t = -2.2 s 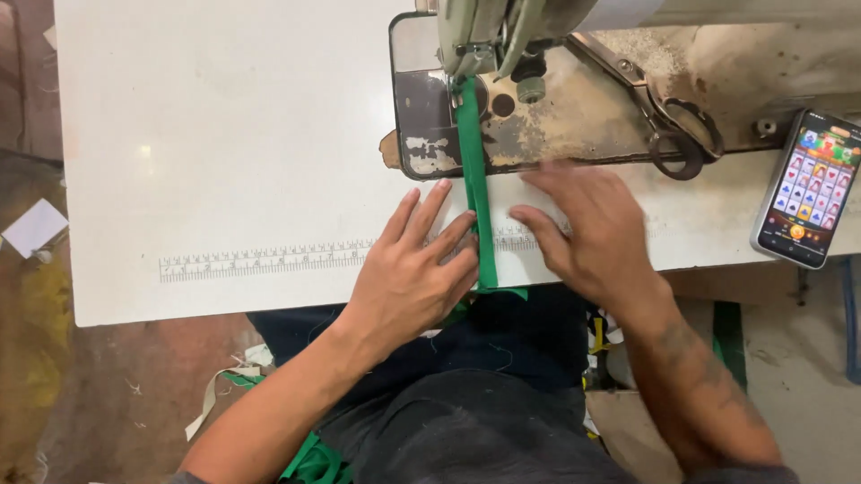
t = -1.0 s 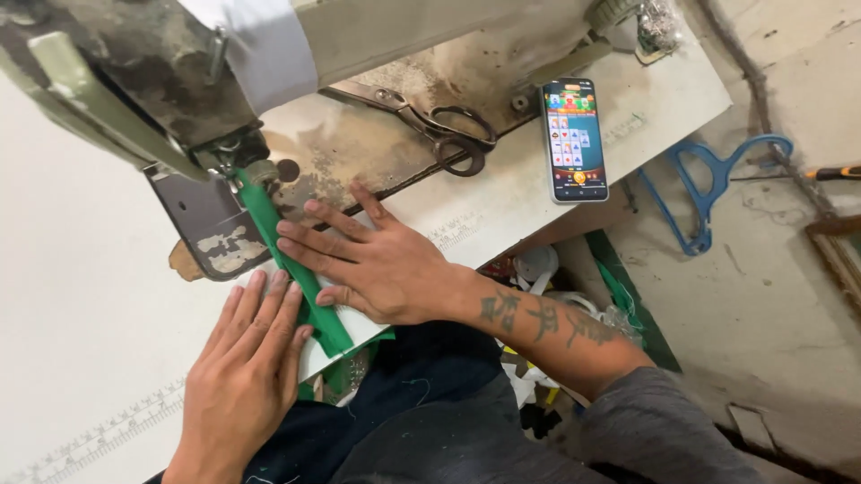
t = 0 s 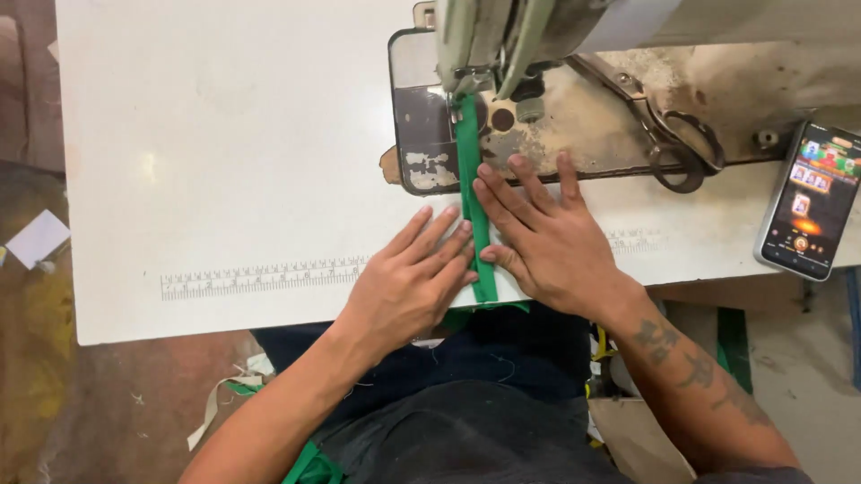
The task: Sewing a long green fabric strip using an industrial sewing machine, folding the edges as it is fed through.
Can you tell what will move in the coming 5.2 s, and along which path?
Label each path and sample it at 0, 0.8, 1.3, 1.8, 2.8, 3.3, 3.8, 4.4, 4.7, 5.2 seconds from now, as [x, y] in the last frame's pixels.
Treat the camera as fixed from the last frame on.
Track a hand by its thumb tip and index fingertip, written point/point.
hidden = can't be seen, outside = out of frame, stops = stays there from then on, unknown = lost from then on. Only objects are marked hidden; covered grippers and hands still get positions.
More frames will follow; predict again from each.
left hand: [479, 274]/[470, 250] [454, 254]/[471, 220] [450, 230]/[471, 191] [448, 285]/[467, 220] [468, 269]/[478, 219] [444, 281]/[462, 224] [461, 277]/[475, 227] [426, 282]/[457, 243] [408, 102]/[421, 69] [455, 11]/[450, 2]
right hand: [481, 250]/[474, 185] [469, 236]/[464, 153] [486, 240]/[484, 195] [472, 242]/[474, 196] [484, 245]/[477, 204] [454, 255]/[461, 204] [475, 257]/[466, 212] [477, 256]/[471, 208] [479, 259]/[467, 216] [475, 218]/[463, 169]

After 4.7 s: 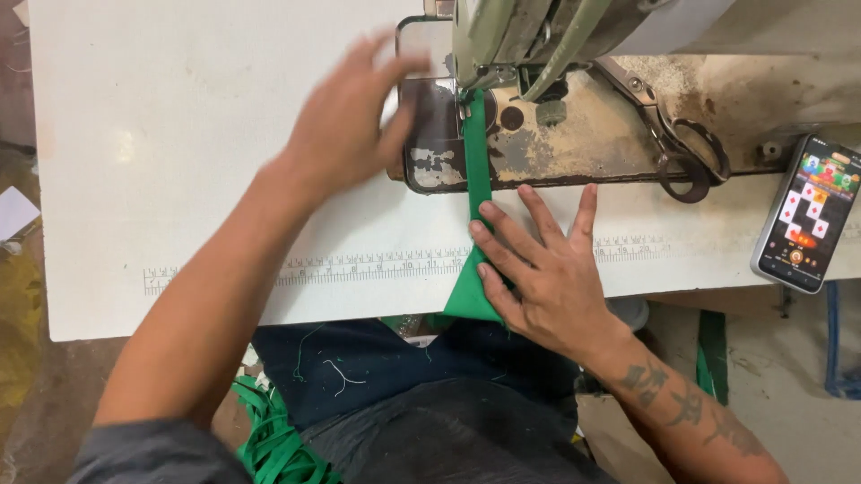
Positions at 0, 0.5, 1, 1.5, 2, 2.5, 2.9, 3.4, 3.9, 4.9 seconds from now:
long green fabric strip: [480, 215] [480, 220] [476, 235] [458, 230] [402, 229] [384, 238] [420, 246] [451, 293] [425, 321] [527, 261]
large metal scissors: [659, 128] [659, 128] [659, 128] [659, 128] [631, 169] [623, 216] [591, 244] [619, 140] [636, 145] [636, 145]
left hand: [412, 100]/[428, 66] [463, 4]/outside outside [416, 107]/[398, 47] [393, 163]/[412, 124] [415, 180]/[431, 169] [420, 243]/[425, 215] [452, 247]/[449, 248] unknown
right hand: [479, 266]/[470, 223] [476, 222]/[468, 173] [480, 177]/[476, 132] [477, 147]/[475, 116] [536, 70]/[548, 68] [521, 178]/[536, 176] [522, 205]/[511, 175] [545, 57]/[539, 86] [556, 353]/[541, 342] [497, 320]/[525, 276]

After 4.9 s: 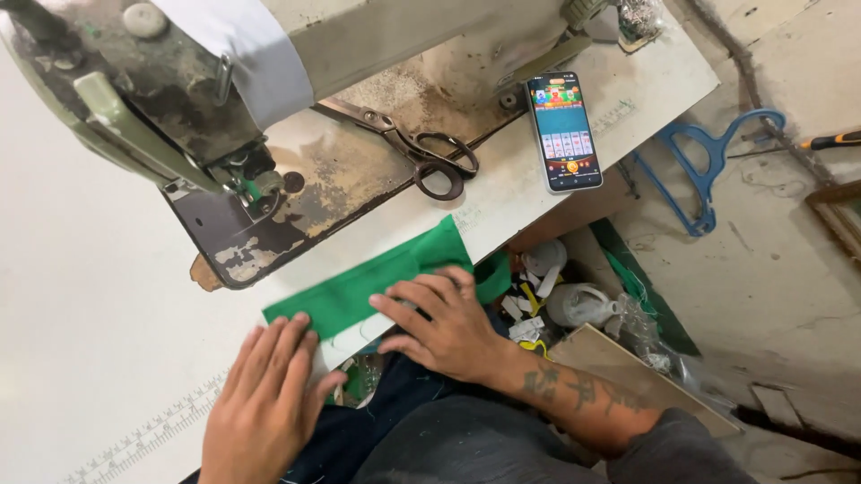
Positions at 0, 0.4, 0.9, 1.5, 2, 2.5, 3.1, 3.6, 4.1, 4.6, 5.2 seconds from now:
long green fabric strip: [370, 282] [358, 312] [347, 304] [335, 309] [331, 311] [290, 316] [265, 307] [315, 318] [319, 324] [331, 329] [328, 338]
left hand: [348, 374]/[312, 332] [320, 380]/[310, 363] [288, 360]/[286, 343] [286, 348]/[267, 355] [289, 345]/[266, 360] [232, 343]/[171, 293] [210, 313]/[220, 315] [289, 325]/[268, 312] [300, 340]/[285, 315] [328, 331]/[287, 304] [329, 335]/[288, 294]
right hand: [376, 346]/[371, 297] [387, 326]/[380, 324] [364, 320]/[363, 318] [349, 325]/[346, 327] [360, 302]/[318, 342] [329, 338]/[275, 340] [305, 350]/[263, 335] [327, 376]/[315, 358] [333, 374]/[319, 358] [356, 369]/[349, 331] [340, 369]/[355, 365]

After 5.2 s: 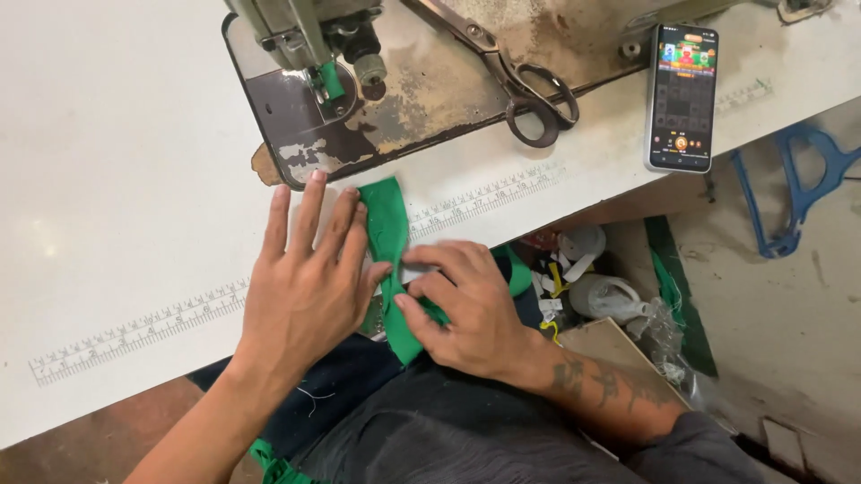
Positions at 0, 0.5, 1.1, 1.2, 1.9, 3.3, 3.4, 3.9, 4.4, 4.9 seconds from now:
long green fabric strip: [391, 262] [393, 275] [389, 262] [387, 263] [393, 259] [388, 250] [388, 248] [389, 259] [386, 218] [389, 218]
left hand: [392, 260]/[359, 208] [384, 266]/[362, 207] [394, 264]/[362, 204] [393, 264]/[361, 204] [391, 266]/[356, 205] [393, 274]/[364, 217] [395, 273]/[365, 217] [393, 274]/[368, 221] [376, 198]/[336, 154] [374, 195]/[335, 162]
right hand: [399, 296]/[414, 296] [397, 275]/[381, 251] [400, 250]/[373, 209] [397, 249]/[373, 207] [389, 253]/[368, 205] [386, 253]/[369, 202] [387, 254]/[369, 202] [385, 258]/[366, 203] [377, 183]/[341, 136] [376, 182]/[344, 131]

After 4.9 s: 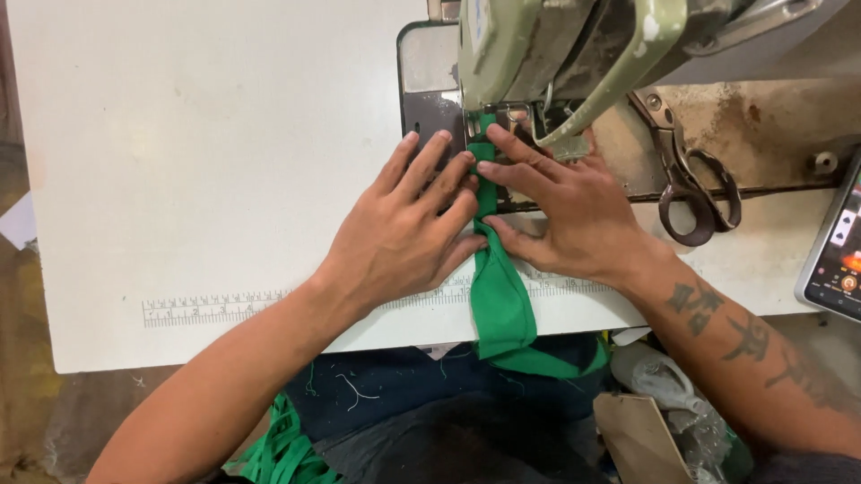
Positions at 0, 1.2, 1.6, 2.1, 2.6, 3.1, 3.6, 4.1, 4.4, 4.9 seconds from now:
long green fabric strip: [496, 269] [495, 265] [491, 270] [495, 262] [495, 277] [479, 266] [488, 269] [493, 277] [490, 274] [489, 259]
left hand: [490, 242]/[462, 199] [491, 225]/[471, 159] [480, 219]/[475, 157] [462, 284]/[457, 248] [481, 365]/[467, 335] [481, 361]/[476, 352] [471, 316]/[484, 288] [476, 333]/[488, 301] [476, 341]/[487, 307] [470, 340]/[485, 307]
right hand: [491, 225]/[480, 170] [493, 198]/[479, 145] [489, 191]/[480, 141] [486, 320]/[512, 260] [498, 352]/[481, 304] [483, 346]/[468, 308] [487, 344]/[468, 302] [493, 348]/[474, 311] [489, 369]/[484, 333] [502, 289]/[495, 223]

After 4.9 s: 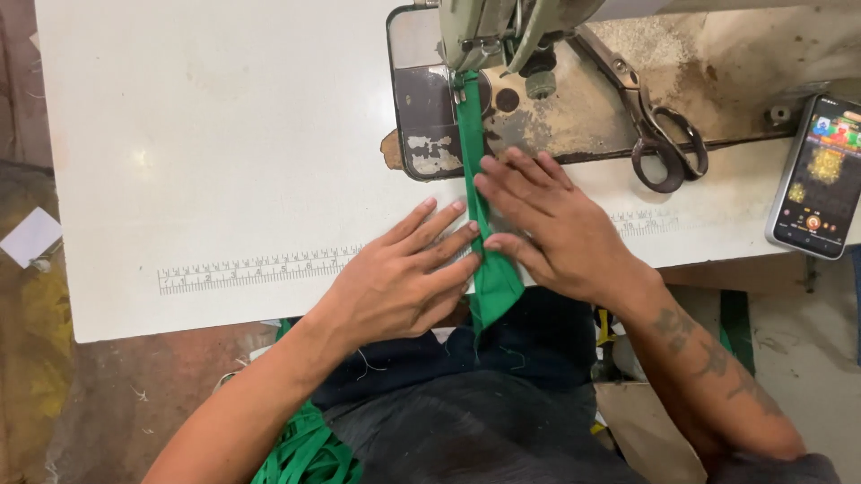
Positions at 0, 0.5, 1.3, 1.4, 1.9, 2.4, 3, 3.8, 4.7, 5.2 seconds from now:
long green fabric strip: [479, 215] [478, 207] [478, 201] [478, 208] [482, 207] [478, 203] [478, 193] [478, 198] [490, 228] [487, 241]
left hand: [465, 292]/[477, 260] [465, 306]/[481, 268] [464, 298]/[498, 264] [461, 300]/[492, 267] [455, 298]/[477, 273] [458, 303]/[470, 280] [454, 272]/[472, 252] [447, 196]/[452, 180] [500, 377]/[492, 373] [490, 343]/[482, 325]
right hand: [492, 245]/[482, 180] [475, 277]/[485, 235] [470, 266]/[461, 199] [481, 267]/[471, 200] [484, 276]/[476, 202] [468, 290]/[470, 206] [479, 277]/[472, 191] [440, 301]/[487, 251] [501, 323]/[512, 296] [508, 339]/[488, 301]

